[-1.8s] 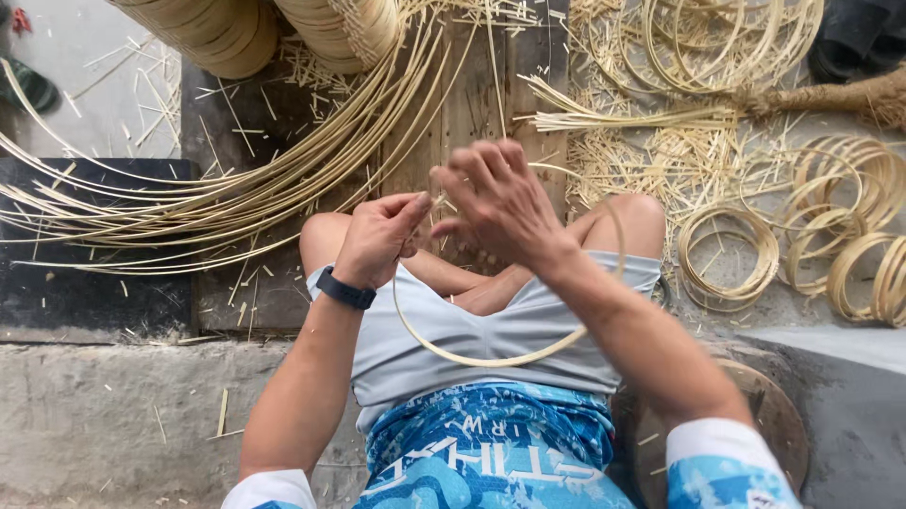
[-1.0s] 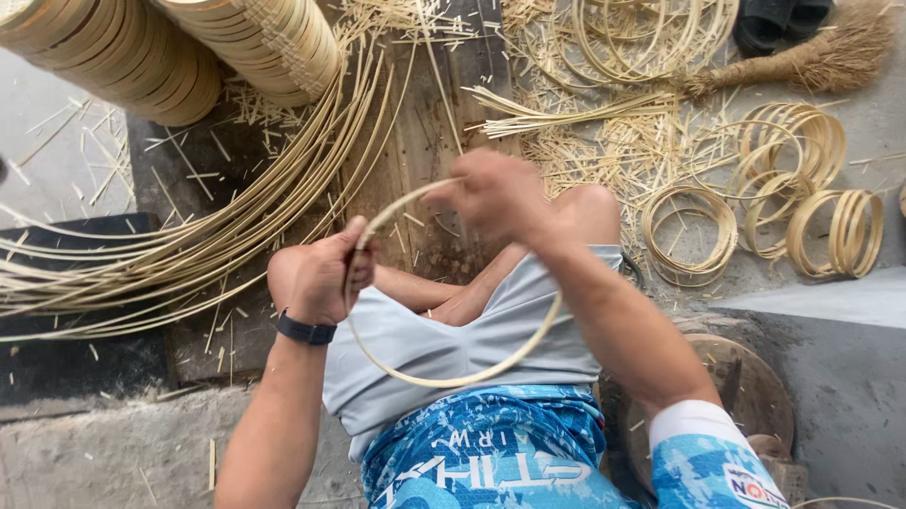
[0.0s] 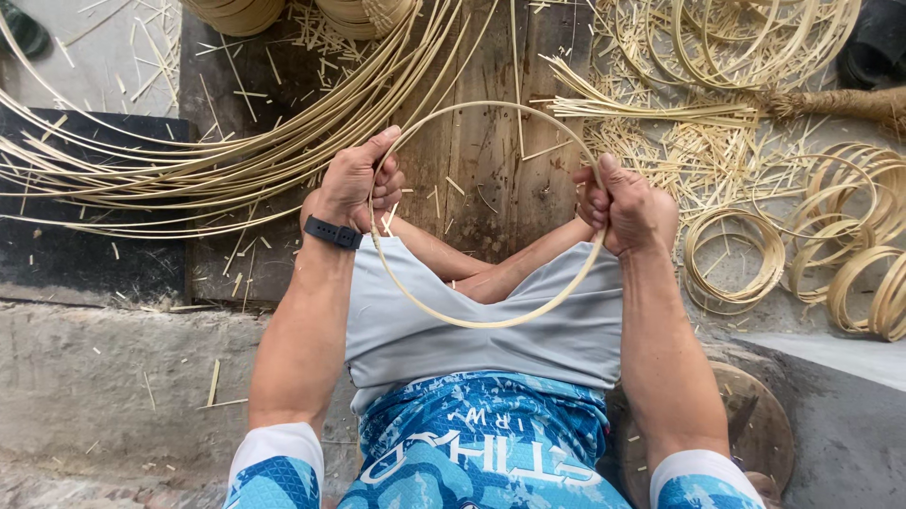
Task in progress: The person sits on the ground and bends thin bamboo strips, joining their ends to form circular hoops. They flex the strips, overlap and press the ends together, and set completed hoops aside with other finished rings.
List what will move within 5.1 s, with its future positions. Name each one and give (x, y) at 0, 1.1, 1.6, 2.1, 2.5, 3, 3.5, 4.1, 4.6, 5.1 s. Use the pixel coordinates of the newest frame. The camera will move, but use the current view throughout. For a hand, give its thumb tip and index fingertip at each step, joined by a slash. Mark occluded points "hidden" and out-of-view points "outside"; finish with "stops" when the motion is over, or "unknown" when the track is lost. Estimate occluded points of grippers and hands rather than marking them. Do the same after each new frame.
flat bamboo hoop strip: hidden (337, 144) (461, 227) (503, 265) (488, 280) (478, 279) (481, 277) (490, 276) (512, 270) (516, 258)
left hand: (389, 124)/(383, 162) (302, 175)/(301, 165) (348, 259)/(339, 241) (166, 212)/(165, 203) (366, 177)/(396, 163) (491, 212)/(477, 241) (495, 216)/(486, 243) (503, 250)/(502, 266) (503, 270)/(506, 282) (459, 268)/(463, 285)
right hand: (605, 147)/(575, 172) (612, 162)/(600, 156) (849, 187)/(803, 157) unknown

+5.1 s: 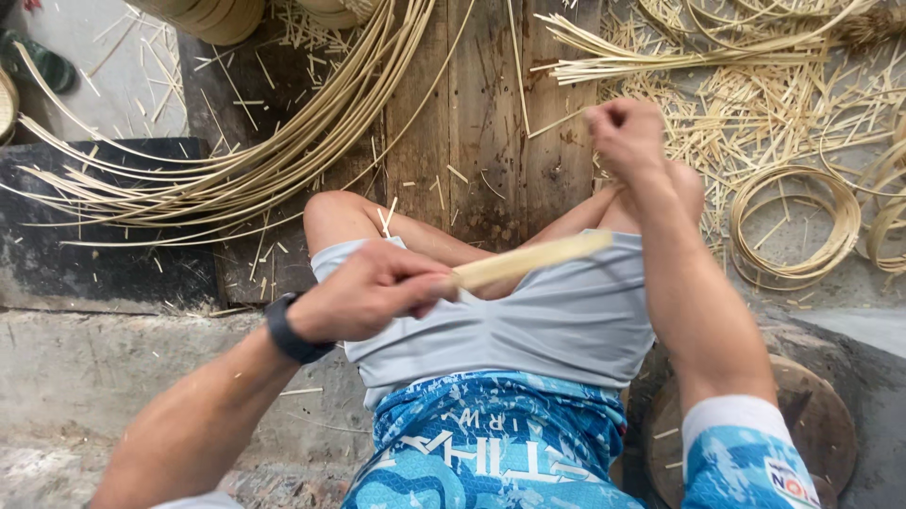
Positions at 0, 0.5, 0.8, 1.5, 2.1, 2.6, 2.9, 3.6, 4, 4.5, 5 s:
flat bamboo hoop strip: (503, 266) (355, 211) (368, 198) (420, 147) (439, 180) (443, 180) (450, 187) (472, 163) (465, 184) (448, 175) (468, 167)
thin bamboo binding strip: (518, 68) (518, 68) (517, 51) (513, 112) (436, 246) (428, 249) (439, 234) (342, 184) (489, 155) (298, 141) (251, 139)
left hand: (440, 283)/(450, 297) (281, 287)/(310, 279) (294, 271)/(322, 264) (367, 235)/(390, 235) (418, 253)/(433, 256) (421, 248)/(437, 251) (432, 252)/(444, 256) (444, 230)/(450, 247) (429, 242)/(437, 257) (421, 237)/(436, 234) (443, 239)/(449, 250)
right hand: (582, 102)/(583, 110) (506, 98)/(523, 101) (502, 109)/(499, 123) (580, 204)/(554, 185) (445, 253)/(441, 237) (445, 256)/(448, 250) (451, 216)/(447, 213) (393, 220)/(402, 215) (477, 185)/(475, 195) (415, 214)/(416, 213) (363, 213)/(370, 203)

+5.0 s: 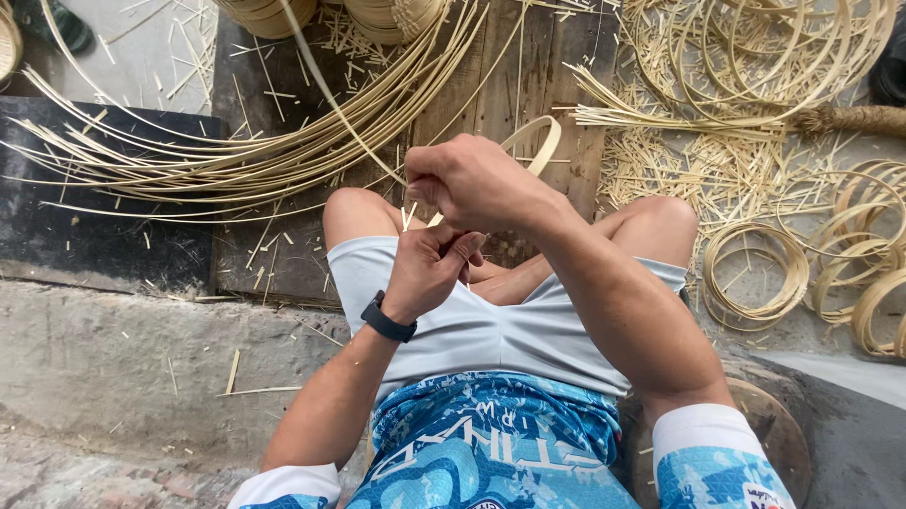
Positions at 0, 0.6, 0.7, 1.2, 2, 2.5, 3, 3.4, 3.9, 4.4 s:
flat bamboo hoop strip: (503, 177) (537, 232) (537, 210) (489, 147) (477, 159) (468, 158) (475, 142) (464, 240) (491, 329) (396, 256)
thin bamboo binding strip: (337, 110) (478, 115) (386, 115) (353, 182) (437, 190) (519, 160) (467, 142) (425, 236) (408, 193) (513, 309)
left hand: (470, 239)/(472, 251) (479, 268)/(490, 277) (485, 266)/(495, 272) (474, 225)/(481, 216) (475, 224)/(488, 212) (439, 206)/(433, 185) (400, 244)/(406, 228) (404, 244)/(412, 239) (442, 227)/(443, 221) (448, 214)/(456, 216)
right hand: (415, 198)/(422, 190) (462, 178)/(462, 200) (453, 176)/(448, 196) (469, 233)/(475, 227) (497, 223)/(495, 211) (462, 187)/(447, 189) (396, 227)/(382, 223) (413, 240)/(412, 237) (444, 209)/(447, 203) (482, 234)/(474, 231)

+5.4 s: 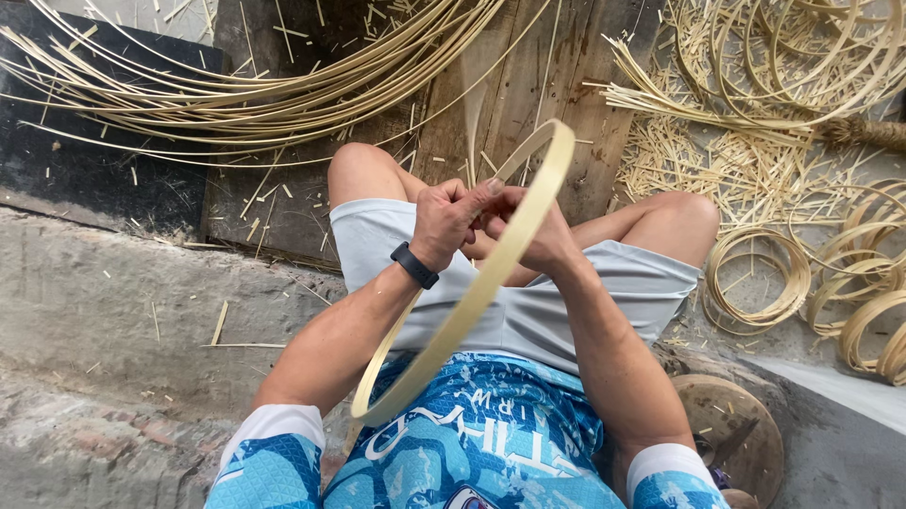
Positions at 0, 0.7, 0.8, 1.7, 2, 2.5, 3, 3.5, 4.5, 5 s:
flat bamboo hoop strip: (464, 271) (522, 192) (529, 211) (522, 182) (521, 130) (556, 208) (546, 256) (545, 266) (508, 135) (514, 163)
thin bamboo binding strip: (471, 120) (599, 207) (565, 247) (513, 217) (530, 184) (527, 130) (487, 164) (481, 172) (471, 189) (471, 189)
left hand: (489, 182)/(469, 211) (498, 142)/(503, 135) (520, 173)/(526, 156) (495, 169)/(503, 145) (507, 182)/(507, 148) (482, 163)/(491, 156) (472, 125)/(487, 199) (470, 118)/(462, 193) (373, 70)/(380, 116) (388, 92)/(397, 131)
right hand: (489, 214)/(490, 215) (618, 178)/(586, 191) (563, 179)/(543, 203) (529, 241)/(523, 257) (527, 158)/(512, 170) (521, 132)/(517, 132) (501, 172)/(530, 170) (502, 175)/(521, 179) (665, 113)/(623, 131) (669, 111)/(641, 154)

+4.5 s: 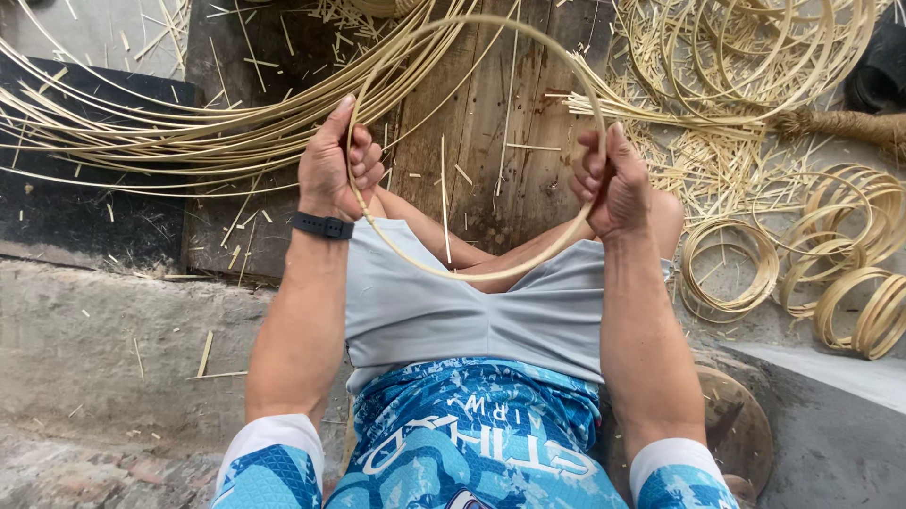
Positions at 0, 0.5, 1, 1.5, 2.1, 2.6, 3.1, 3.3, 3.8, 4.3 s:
flat bamboo hoop strip: (476, 147) (484, 173) hidden hidden hidden hidden hidden hidden hidden hidden
flat bamboo hoop strip: hidden hidden hidden hidden (406, 222) (539, 236) (492, 248) (508, 250) (481, 261) (556, 256)
left hand: (342, 95)/(352, 138) (359, 115)/(369, 151) (329, 129)/(312, 112) (313, 155)/(308, 144) (402, 228)/(407, 221) (233, 251)/(229, 249) (146, 165)/(143, 142) (232, 139)/(259, 123) (461, 178)/(450, 197) (373, 214)/(375, 236)
right hand: (620, 117)/(583, 136) (624, 115)/(602, 156) (704, 151)/(689, 148) (673, 180)/(669, 174) (729, 175)/(691, 151) outside (809, 181)/(797, 183) (709, 177)/(731, 156) (557, 218)/(515, 215) (730, 176)/(722, 158)

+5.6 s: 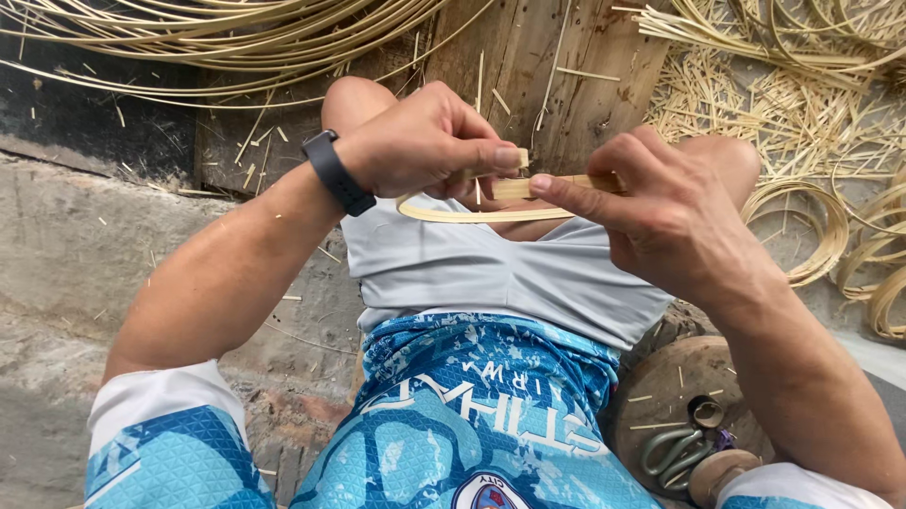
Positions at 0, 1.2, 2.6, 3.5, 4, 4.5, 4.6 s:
thin bamboo binding strip: (478, 106) (478, 106) (478, 106) (478, 106) (663, 77) (555, 206) (566, 202)
flat bamboo hoop strip: (503, 212) (548, 211) (543, 217) (378, 33) (490, 89) (559, 188) (562, 180)
left hand: (509, 156)/(505, 176) (543, 210)/(545, 220) (530, 218)/(545, 224) (209, 24)/(257, 53) (397, 101)/(419, 121) (525, 194)/(524, 213) (528, 189)/(526, 208)
right hand: (604, 193)/(540, 188) (574, 219)/(573, 198) (568, 226)/(570, 201) (502, 170)/(480, 135) (640, 135)/(646, 116) (574, 241)/(567, 250) (580, 237)/(573, 244)

